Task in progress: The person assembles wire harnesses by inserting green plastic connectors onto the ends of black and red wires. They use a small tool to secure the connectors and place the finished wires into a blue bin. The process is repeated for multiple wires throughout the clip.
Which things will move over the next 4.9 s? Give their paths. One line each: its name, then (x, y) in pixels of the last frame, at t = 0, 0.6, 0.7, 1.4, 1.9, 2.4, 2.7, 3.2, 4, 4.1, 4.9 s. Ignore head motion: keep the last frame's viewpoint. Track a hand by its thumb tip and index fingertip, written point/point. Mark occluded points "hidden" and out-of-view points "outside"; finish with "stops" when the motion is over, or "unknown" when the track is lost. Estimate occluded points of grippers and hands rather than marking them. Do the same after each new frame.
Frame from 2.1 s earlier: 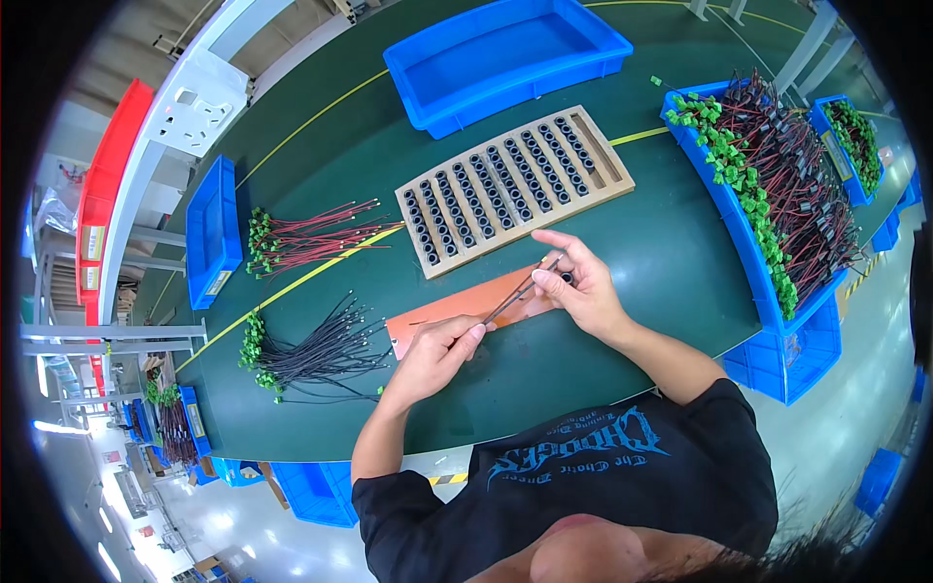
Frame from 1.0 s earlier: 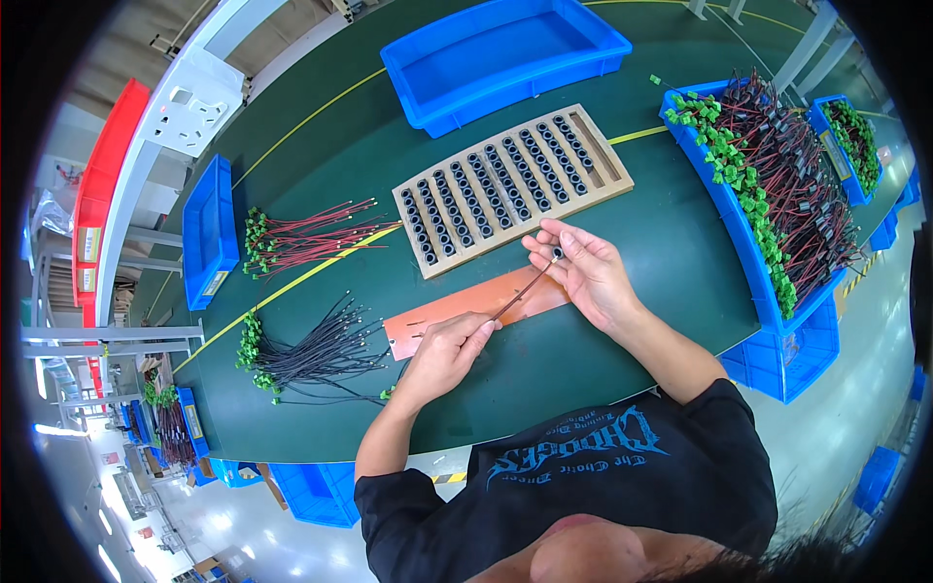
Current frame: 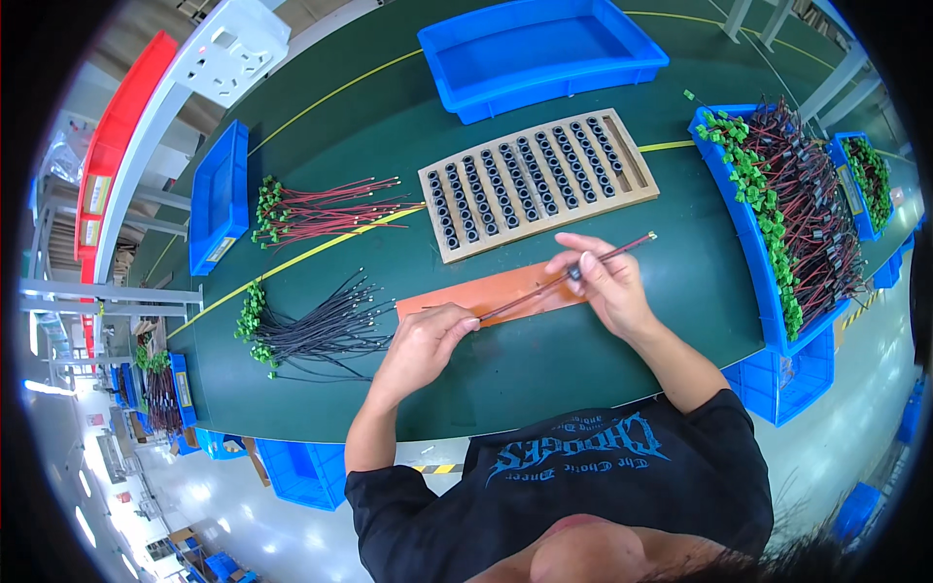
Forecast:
red and black wire pair with green connectors: (528, 297) (530, 294) (527, 294) (535, 294) (533, 295) (533, 295) (533, 295) (533, 293) (502, 290) (501, 286) (517, 269)
black ferrite ring: (574, 273) (516, 298) (515, 297) (523, 296) (523, 297) (524, 296) (522, 296) (516, 295) (511, 294) (511, 291) (531, 255)
left hand: (473, 323)/(472, 323) (414, 328)/(418, 309) (410, 318)/(416, 305) (418, 306)/(424, 302) (426, 321)/(412, 311) (426, 340)/(423, 325) (426, 330)/(422, 318) (431, 329)/(424, 309) (448, 292)/(454, 257) (416, 289)/(414, 261) (489, 268)/(485, 260)
right hand: (584, 257)/(552, 246) (519, 282)/(496, 280) (518, 281)/(497, 280) (528, 283)/(508, 282) (527, 285)/(508, 284) (527, 283)/(511, 285) (526, 284)/(510, 286) (512, 300)/(496, 278) (499, 304)/(500, 288) (500, 301)/(500, 286) (525, 259)/(528, 245)

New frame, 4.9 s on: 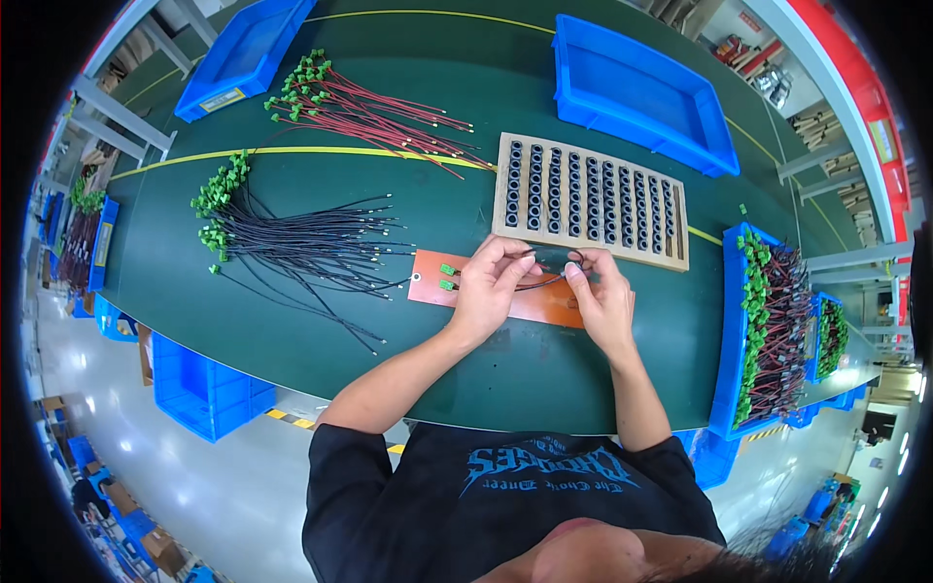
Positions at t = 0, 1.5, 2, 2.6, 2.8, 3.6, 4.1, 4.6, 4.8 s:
black ferrite ring: (573, 268) (562, 272) (566, 278) (565, 279) (566, 278) (566, 273) (568, 279) (565, 280) (559, 283)
left hand: (527, 260)/(527, 251) (543, 287)/(547, 283) (548, 299)/(550, 290) (543, 293)/(540, 293) (540, 289)/(537, 289) (542, 288)/(532, 292) (535, 292)/(534, 289) (535, 297)/(536, 297) (538, 296)/(534, 298)
right hand: (568, 269)/(573, 257) (572, 264)/(571, 267) (572, 268)/(587, 267) (573, 271)/(586, 272) (571, 275)/(585, 270) (571, 279)/(581, 266) (574, 278)/(581, 271) (571, 281)/(577, 268) (565, 287)/(570, 264)

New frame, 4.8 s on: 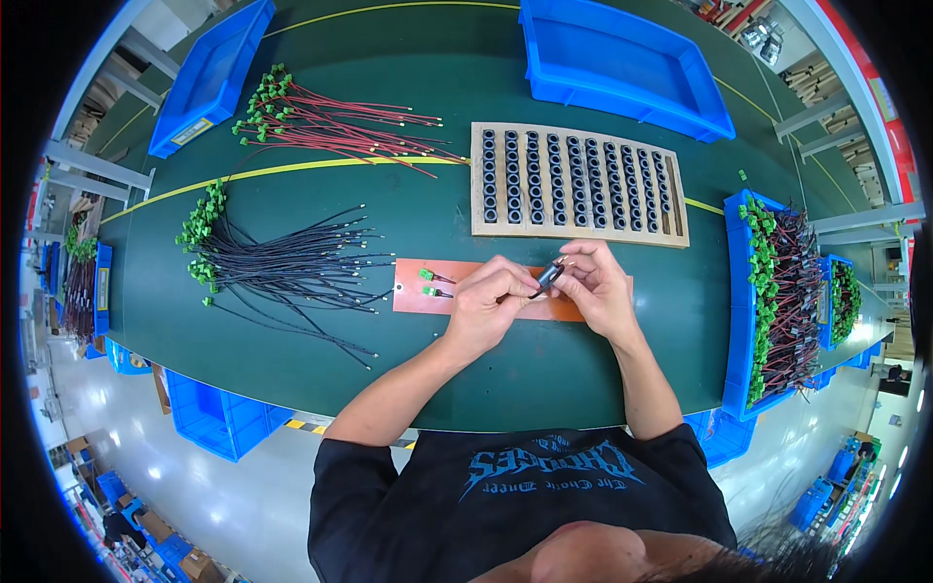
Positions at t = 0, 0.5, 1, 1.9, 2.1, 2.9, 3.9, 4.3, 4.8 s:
black ferrite ring: (550, 275) (540, 273) (543, 282) (539, 290) (538, 291) (547, 282) (541, 295) (538, 302) (527, 299)
left hand: (529, 291)/(525, 294) (527, 284)/(516, 281) (528, 285)/(521, 277) (539, 299)/(533, 281) (538, 300)/(529, 281) (551, 289)/(549, 286) (555, 290)/(555, 291) (550, 287)/(549, 283) (529, 311)/(538, 289)
right hand: (557, 278)/(560, 253) (566, 272)/(563, 256) (565, 279)/(567, 276) (557, 282)/(557, 276) (588, 270)/(591, 258) (583, 282)/(581, 268) (580, 279)/(572, 283) (573, 282)/(573, 288) (570, 294)/(580, 300)

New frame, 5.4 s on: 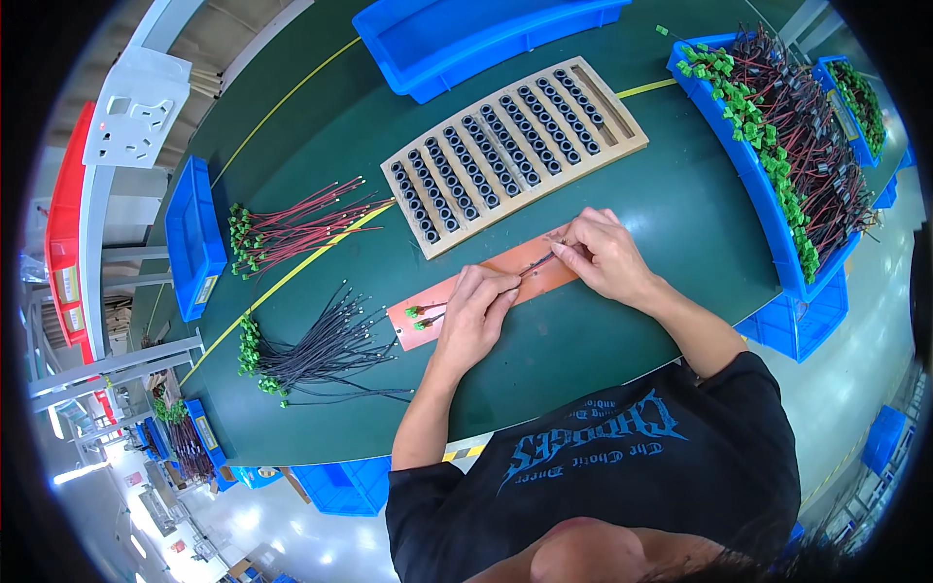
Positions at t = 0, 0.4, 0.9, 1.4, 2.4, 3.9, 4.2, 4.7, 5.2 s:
left hand: (513, 295)/(516, 281) (516, 291)/(514, 273) (483, 304)/(475, 293) (426, 310)/(431, 292) (498, 285)/(502, 265) (504, 298)/(508, 275) (507, 297)/(504, 287) (515, 287)/(509, 274) (514, 283)/(493, 273)
right hand: (558, 247)/(576, 251) (567, 245)/(584, 249) (572, 247)/(590, 247) (571, 245)/(589, 246) (570, 247)/(585, 248) (568, 248)/(579, 248) (567, 247)/(578, 246) (569, 245)/(583, 247) (578, 240)/(592, 244)

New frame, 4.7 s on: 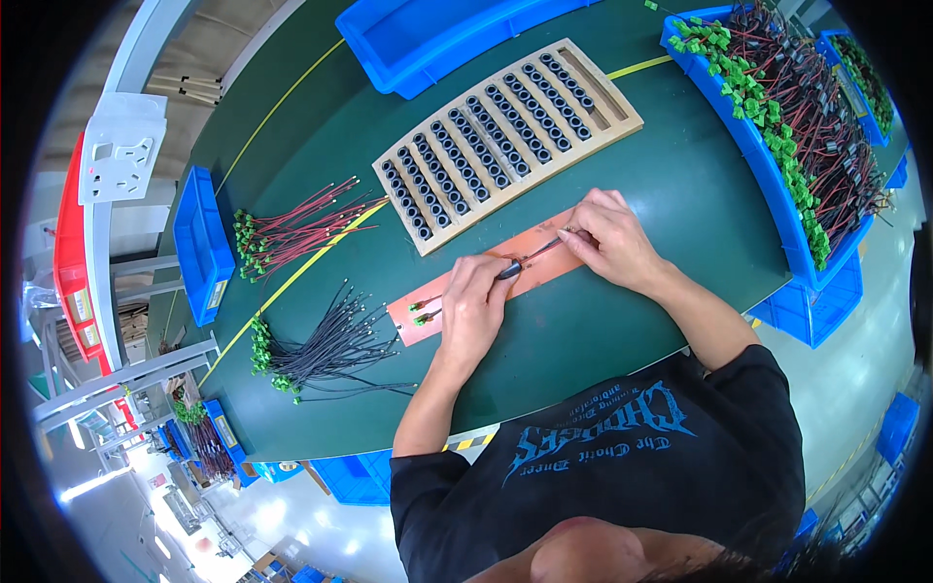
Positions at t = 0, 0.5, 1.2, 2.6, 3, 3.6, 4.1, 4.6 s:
red and black wire pair with green connectors: (513, 268) (512, 268) (523, 261) (495, 273) (468, 286) (498, 273) (459, 248) (447, 255)
black ferrite ring: (509, 270) (511, 270) (519, 267) (491, 275) (478, 287) (502, 277) (466, 256) (455, 265)
left hand: (513, 280)/(505, 267) (512, 275)/(490, 267) (545, 238)/(547, 226) (510, 284)/(500, 257) (462, 290)/(501, 280) (469, 265)/(519, 267) (468, 268)/(483, 234) (428, 265)/(469, 245)
right hand: (566, 235)/(580, 237) (575, 230)/(589, 233) (574, 223)/(590, 228) (549, 210)/(551, 215) (416, 141)/(417, 174) (429, 145)/(432, 167) (412, 145)/(401, 160) (415, 133)/(394, 137)

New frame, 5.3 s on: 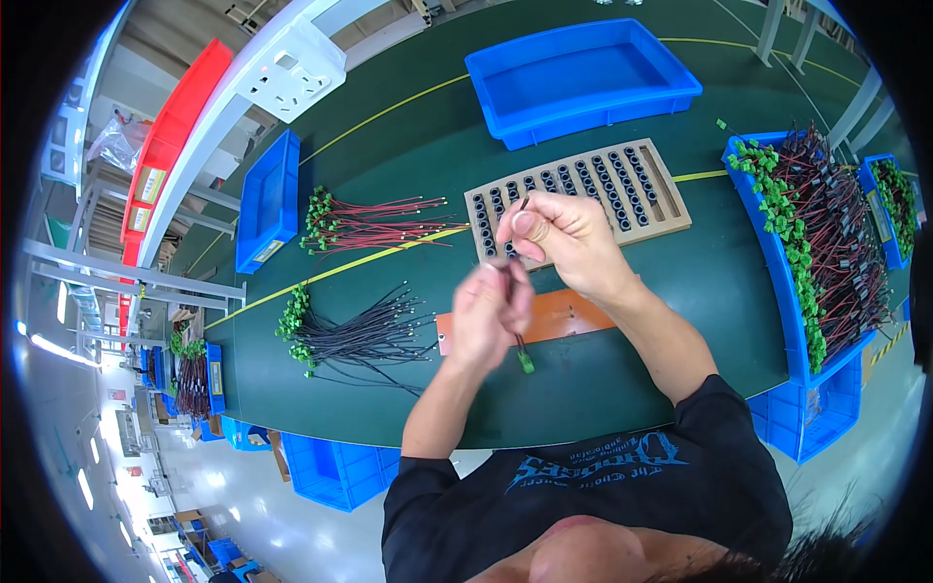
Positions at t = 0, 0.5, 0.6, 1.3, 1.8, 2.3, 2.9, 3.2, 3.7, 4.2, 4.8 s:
red and black wire pair with green connectors: (509, 277) (540, 285) (544, 284) (532, 264) (643, 286) (859, 270) hidden hidden hidden hidden hidden
black ferrite ring: (504, 280) (540, 296) (543, 297) (534, 275) (646, 281) hidden hidden hidden hidden hidden hidden
red wire with green connector: hidden hidden hidden hidden hidden hidden hidden hidden hidden (289, 222) (348, 350)
left hand: (485, 265)/(523, 274) (533, 300)/(560, 283) (538, 302)/(560, 284) (533, 280)/(552, 269) (591, 347)/(587, 297) (603, 363)/(610, 342) (607, 363)/(610, 344) (609, 363)/(609, 344) (385, 243)/(391, 224) (310, 230)/(313, 227) (347, 348)/(348, 343)
right hand: (508, 213)/(500, 240) (514, 202)/(508, 226) (523, 198)/(514, 220) (521, 207)/(515, 225) (648, 239)/(641, 262) (866, 216)/(865, 233) (733, 133)/(742, 133) (645, 188)/(656, 183) (663, 189)/(669, 186) stops

